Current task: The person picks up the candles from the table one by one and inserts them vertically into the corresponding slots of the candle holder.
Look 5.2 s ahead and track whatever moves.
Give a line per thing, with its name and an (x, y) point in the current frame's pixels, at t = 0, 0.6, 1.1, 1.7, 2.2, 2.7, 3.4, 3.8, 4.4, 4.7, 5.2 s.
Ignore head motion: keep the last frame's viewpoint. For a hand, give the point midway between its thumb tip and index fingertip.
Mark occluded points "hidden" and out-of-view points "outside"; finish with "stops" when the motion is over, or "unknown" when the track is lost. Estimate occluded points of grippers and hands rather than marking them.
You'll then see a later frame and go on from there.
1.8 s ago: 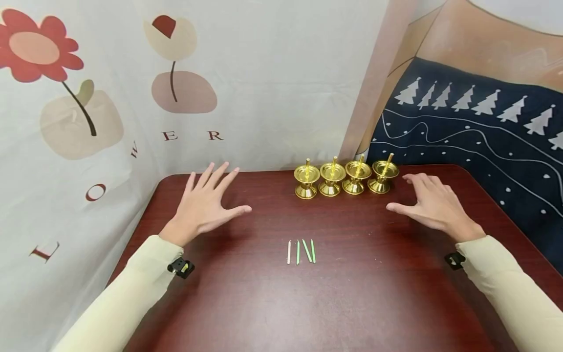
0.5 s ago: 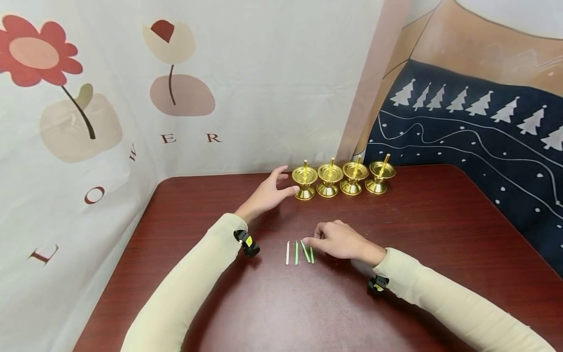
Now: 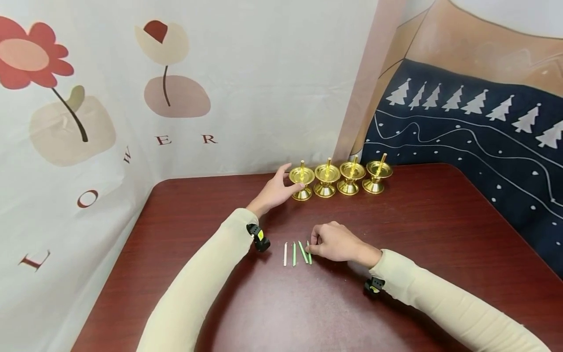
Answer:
gold candle holder: (302, 182) (300, 184) (295, 190) (287, 198) (282, 205) (277, 211) stops
thin green candle: (310, 253) (311, 253) (310, 255) (311, 254) (315, 253) (317, 257) (304, 217) (289, 194) (277, 182) stops
left hand: (290, 174) (293, 175) (288, 182) (281, 190) (276, 197) (271, 204) stops
right hand: (302, 248) (304, 248) (304, 252) (306, 253) (313, 258) (322, 262) (303, 226) (284, 203) (269, 189) stops

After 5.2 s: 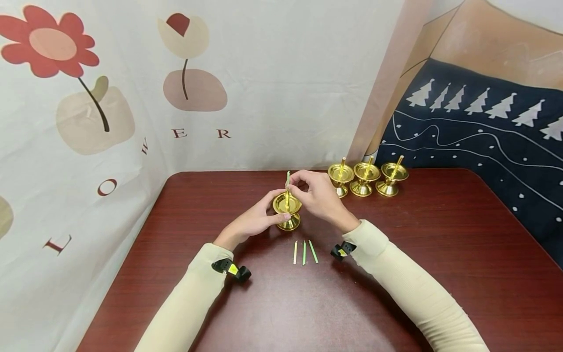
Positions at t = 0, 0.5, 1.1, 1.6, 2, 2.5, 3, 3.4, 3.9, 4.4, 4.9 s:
gold candle holder: (288, 210) (287, 211) (283, 210) (272, 208) (265, 206) stops
gold candle holder: (340, 179) (340, 179) (340, 179) (340, 179) (341, 180) (338, 183) (330, 192) (319, 198) (309, 203) (303, 207) (304, 206)
thin green candle: (288, 181) (287, 182) (282, 181) (269, 179) (261, 178) stops
left hand: (281, 204) (281, 204) (276, 204) (264, 202) (256, 199) (251, 216) (278, 224) (294, 210) (295, 201) stops
right hand: (281, 187) (281, 188) (310, 181) (340, 172) (337, 173) (334, 177) (326, 185) (317, 191) (305, 197) (305, 200) (309, 242)

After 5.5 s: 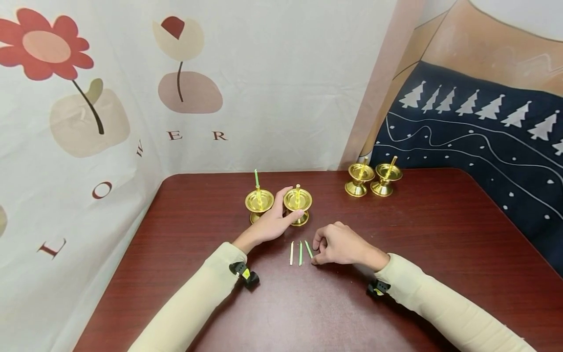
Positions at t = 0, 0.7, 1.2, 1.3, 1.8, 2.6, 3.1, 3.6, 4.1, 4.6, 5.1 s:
gold candle holder: (259, 205) (259, 205) (259, 205) (259, 205) (259, 205) (259, 205) (259, 205) (259, 205) (259, 205) (253, 205) (247, 205)
gold candle holder: (298, 206) (298, 207) (298, 206) (298, 206) (298, 207) (298, 207) (298, 207) (298, 207) (297, 207) (290, 206) (283, 205)
thin green candle: (257, 178) (257, 178) (257, 178) (257, 178) (257, 178) (257, 178) (257, 178) (257, 178) (257, 178) (249, 178) (242, 177)
thin green candle: (310, 250) (308, 249) (315, 234) (318, 228) (313, 198) (302, 176) (300, 177) (299, 179) (298, 179) (290, 179) (282, 178)
left hand: (289, 199) (289, 199) (289, 199) (289, 199) (289, 200) (289, 199) (289, 199) (289, 199) (288, 199) (281, 199) (274, 199)
right hand: (307, 258) (311, 252) (317, 242) (319, 236) (309, 207) (294, 182) (292, 183) (292, 183) (299, 186) (345, 178) (359, 171)

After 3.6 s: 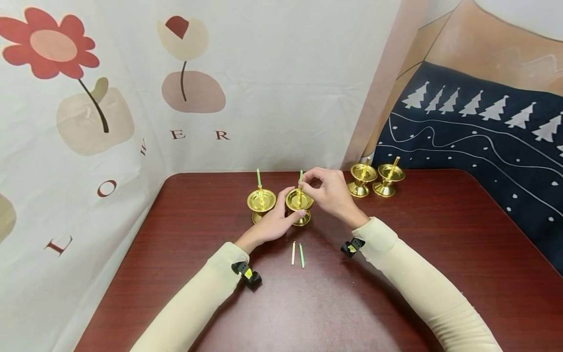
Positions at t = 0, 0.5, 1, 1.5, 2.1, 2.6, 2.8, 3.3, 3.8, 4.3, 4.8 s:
gold candle holder: (261, 205) (261, 205) (255, 204) (249, 205) stops
gold candle holder: (300, 206) (299, 206) (292, 206) (285, 205) stops
gold candle holder: (362, 179) (362, 179) (362, 179) (362, 179) (351, 185) (338, 194) (335, 198) (329, 205) stops
thin green candle: (259, 178) (259, 178) (252, 177) (245, 176) stops
thin green candle: (301, 179) (300, 179) (292, 178) (285, 177) stops
left hand: (291, 199) (290, 199) (283, 198) (276, 198) (272, 201) (271, 210) (279, 216) (307, 210) (313, 198) stops
right hand: (295, 183) (301, 186) (348, 178) (361, 171) (350, 178) (336, 188) (332, 193) (327, 199) (328, 214) (297, 253) (285, 260)

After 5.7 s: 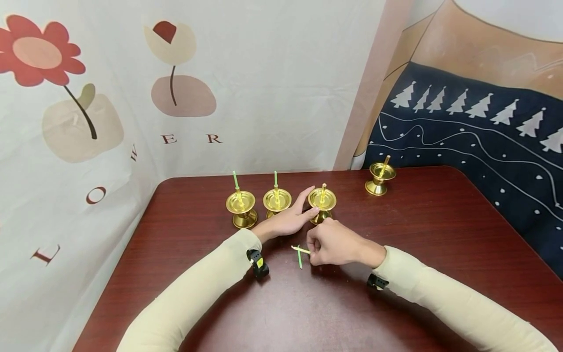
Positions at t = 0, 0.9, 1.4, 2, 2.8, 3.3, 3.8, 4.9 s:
gold candle holder: (321, 204) (322, 205) (322, 205) (322, 205) (322, 206) (322, 205) (322, 206) (309, 205)
thin pale yellow candle: (301, 249) (331, 182) (327, 175) (326, 176) (326, 176) (326, 177) (326, 178) (311, 176)
left hand: (308, 197) (309, 197) (308, 198) (309, 197) (309, 197) (309, 198) (309, 198) (295, 198)
right hand: (308, 255) (325, 191) (320, 183) (319, 183) (319, 181) (317, 181) (323, 200) (315, 196)

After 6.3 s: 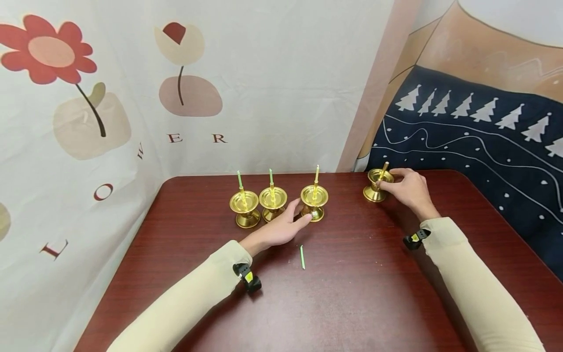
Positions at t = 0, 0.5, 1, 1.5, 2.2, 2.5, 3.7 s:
gold candle holder: (378, 184) (363, 196) (355, 206) stops
thin green candle: (303, 257) (303, 257) (303, 257) (302, 253) (310, 254) (316, 242) (350, 187)
left hand: (299, 207) (308, 222) (300, 248) (295, 259) (296, 256) (302, 244) (344, 194)
right hand: (378, 177) (361, 191) (352, 200) stops

